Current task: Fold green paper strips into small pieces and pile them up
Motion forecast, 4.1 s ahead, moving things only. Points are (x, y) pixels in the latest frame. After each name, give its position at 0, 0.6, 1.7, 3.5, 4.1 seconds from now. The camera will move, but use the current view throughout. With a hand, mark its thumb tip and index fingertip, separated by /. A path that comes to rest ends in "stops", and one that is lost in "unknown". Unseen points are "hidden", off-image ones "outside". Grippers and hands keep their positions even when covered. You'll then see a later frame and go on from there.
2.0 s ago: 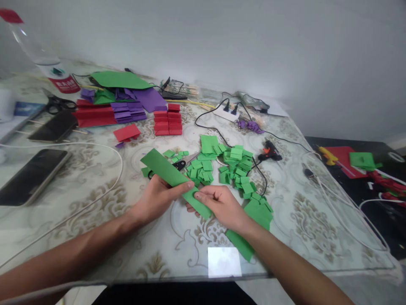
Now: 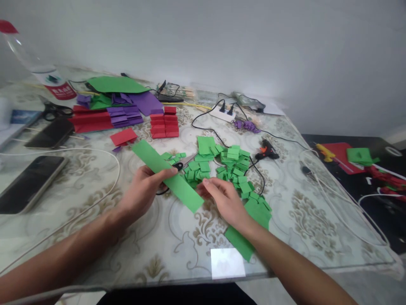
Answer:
long green paper strip: (169, 175) (180, 188) (196, 218) (193, 228) (198, 225)
left hand: (178, 170)/(171, 176) (174, 163)/(169, 169) (190, 184)/(184, 190) (188, 185)/(185, 187) (190, 184)/(187, 183)
right hand: (201, 182)/(197, 192) (191, 197)/(200, 211) (189, 199)/(194, 211) (205, 241)/(204, 246) (191, 193)/(192, 197)

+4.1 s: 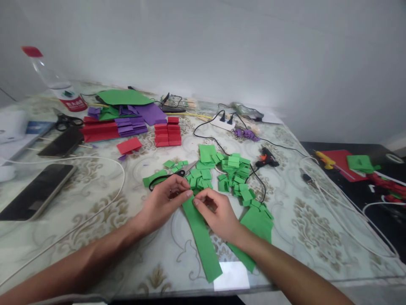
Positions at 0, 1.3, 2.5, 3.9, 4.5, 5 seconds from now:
long green paper strip: (200, 233) (164, 174) (187, 199) (174, 190) (183, 202) (198, 222)
left hand: (193, 191)/(189, 190) (172, 166)/(169, 171) (179, 172)/(173, 178) (166, 160)/(157, 166) (178, 170)/(170, 175) (188, 185)/(181, 191)
right hand: (194, 200)/(195, 205) (195, 200)/(197, 203) (194, 203)/(197, 209) (192, 208)/(198, 208) (191, 212)/(198, 208) (192, 208)/(199, 212)

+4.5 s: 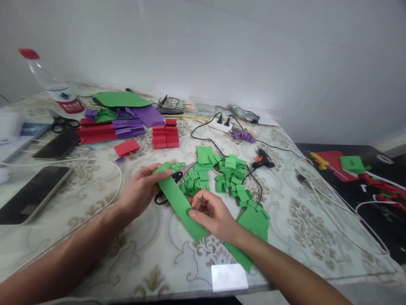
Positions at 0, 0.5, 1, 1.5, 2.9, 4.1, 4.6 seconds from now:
long green paper strip: (180, 203) (195, 223) (196, 223) (192, 241) (187, 216) (169, 205) (183, 231)
left hand: (176, 172)/(168, 176) (185, 186)/(179, 192) (181, 178)/(180, 178) (192, 196)/(186, 191) (195, 204)/(192, 207) (176, 181)/(169, 185) (181, 203)/(175, 207)
right hand: (188, 213)/(195, 209) (190, 209)/(196, 213) (191, 208)/(197, 212) (186, 209)/(196, 212) (189, 209)/(197, 218) (184, 243)/(190, 250) (184, 235)/(187, 240)

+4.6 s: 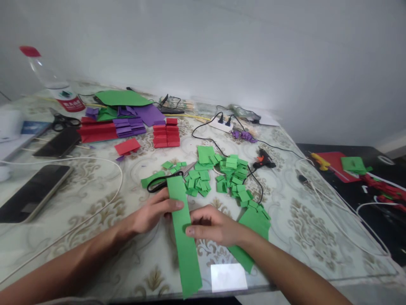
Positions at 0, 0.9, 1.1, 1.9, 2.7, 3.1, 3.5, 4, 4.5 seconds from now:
long green paper strip: (183, 231) (192, 224) (193, 224) (193, 222) (193, 219) (191, 218) (191, 221) (191, 226) (191, 228)
left hand: (182, 203)/(176, 207) (165, 201)/(160, 204) (174, 198)/(174, 205) (179, 179)/(166, 209) (183, 181)/(181, 187) (191, 187)/(184, 198) (188, 181)/(179, 200) (187, 180)/(178, 203) (187, 188)/(180, 199)
right hand: (184, 235)/(188, 240) (189, 213)/(192, 223) (190, 211)/(192, 221) (190, 209)/(196, 220) (190, 206)/(195, 218) (190, 204)/(193, 219) (191, 203)/(194, 222) (190, 206)/(191, 223) (190, 209)/(194, 225)

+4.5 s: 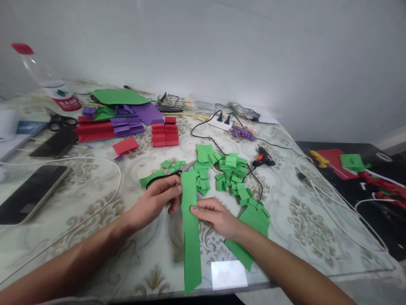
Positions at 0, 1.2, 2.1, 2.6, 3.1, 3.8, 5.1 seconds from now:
long green paper strip: (191, 227) (180, 233) (176, 225) (172, 224) (168, 224) (167, 226) (163, 230)
left hand: (187, 187)/(179, 198) (192, 192)/(184, 204) (194, 195)/(184, 206) (199, 202)/(193, 209) (200, 203)/(194, 212) (199, 205)/(190, 213) (196, 197)/(188, 208)
right hand: (189, 208)/(193, 224) (195, 190)/(199, 201) (195, 192)/(200, 200) (195, 199)/(200, 204) (194, 196)/(200, 203) (196, 195)/(206, 193) (195, 194)/(200, 190)

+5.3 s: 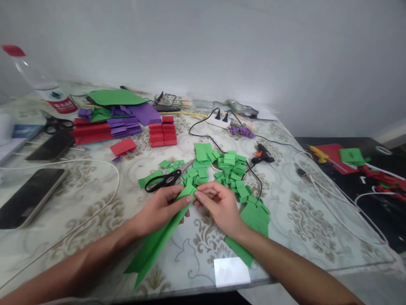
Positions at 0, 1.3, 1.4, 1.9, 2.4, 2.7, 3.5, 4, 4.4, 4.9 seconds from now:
long green paper strip: (162, 232) (159, 235) (159, 235) (157, 236) (157, 235) (158, 234) (159, 234) (159, 238) (160, 240) (159, 242)
right hand: (194, 193)/(197, 192) (192, 200)/(192, 195) (192, 199)/(192, 195) (191, 204)/(192, 195) (191, 205)/(193, 199) (191, 205)/(192, 196) (190, 204)/(192, 197) (190, 205)/(195, 205) (190, 204)/(196, 203) (190, 198)/(194, 202)

